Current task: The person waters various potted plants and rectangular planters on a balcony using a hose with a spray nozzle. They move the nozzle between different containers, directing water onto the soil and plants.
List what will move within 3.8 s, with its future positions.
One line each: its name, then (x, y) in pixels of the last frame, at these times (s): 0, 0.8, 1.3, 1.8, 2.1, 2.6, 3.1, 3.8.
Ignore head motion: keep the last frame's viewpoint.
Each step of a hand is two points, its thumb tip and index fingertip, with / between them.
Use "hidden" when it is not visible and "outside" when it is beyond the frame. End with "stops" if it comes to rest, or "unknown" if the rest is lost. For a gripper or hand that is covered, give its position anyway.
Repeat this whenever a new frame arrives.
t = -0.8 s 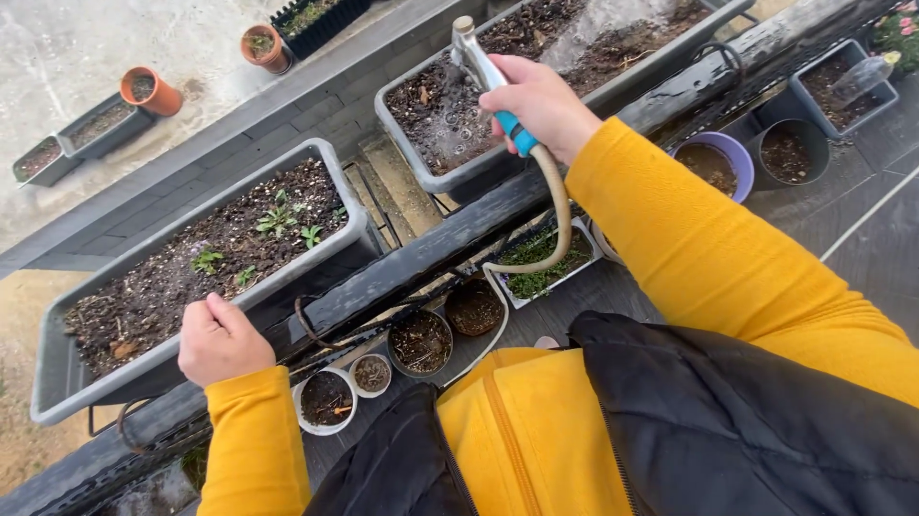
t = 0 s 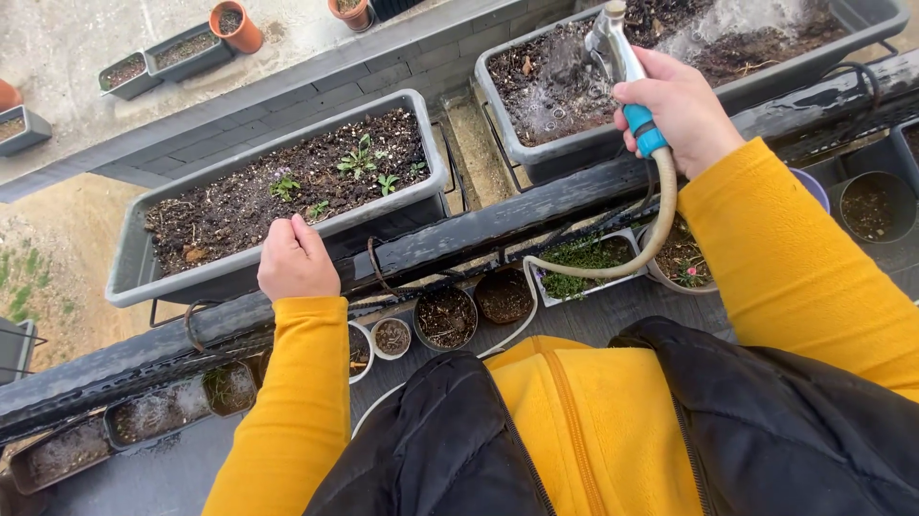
silver and blue spray nozzle with hose: (629, 79) (811, 40) (674, 170) (635, 379) (685, 466) (595, 457) (545, 462) (724, 435)
left hand: (293, 219)/(302, 248) (302, 215)/(310, 239) (368, 216)/(384, 244) (404, 312)/(407, 346) (459, 400)/(478, 420) (588, 455)/(594, 452) (558, 459)/(560, 459) (682, 480)/(676, 453)
right hand: (615, 95)/(609, 51) (789, 64)/(797, 11) (663, 204)/(664, 126) (634, 415)/(621, 337) (690, 507)/(670, 426) (609, 508)/(586, 441) (559, 512)/(537, 450) (720, 448)/(712, 450)

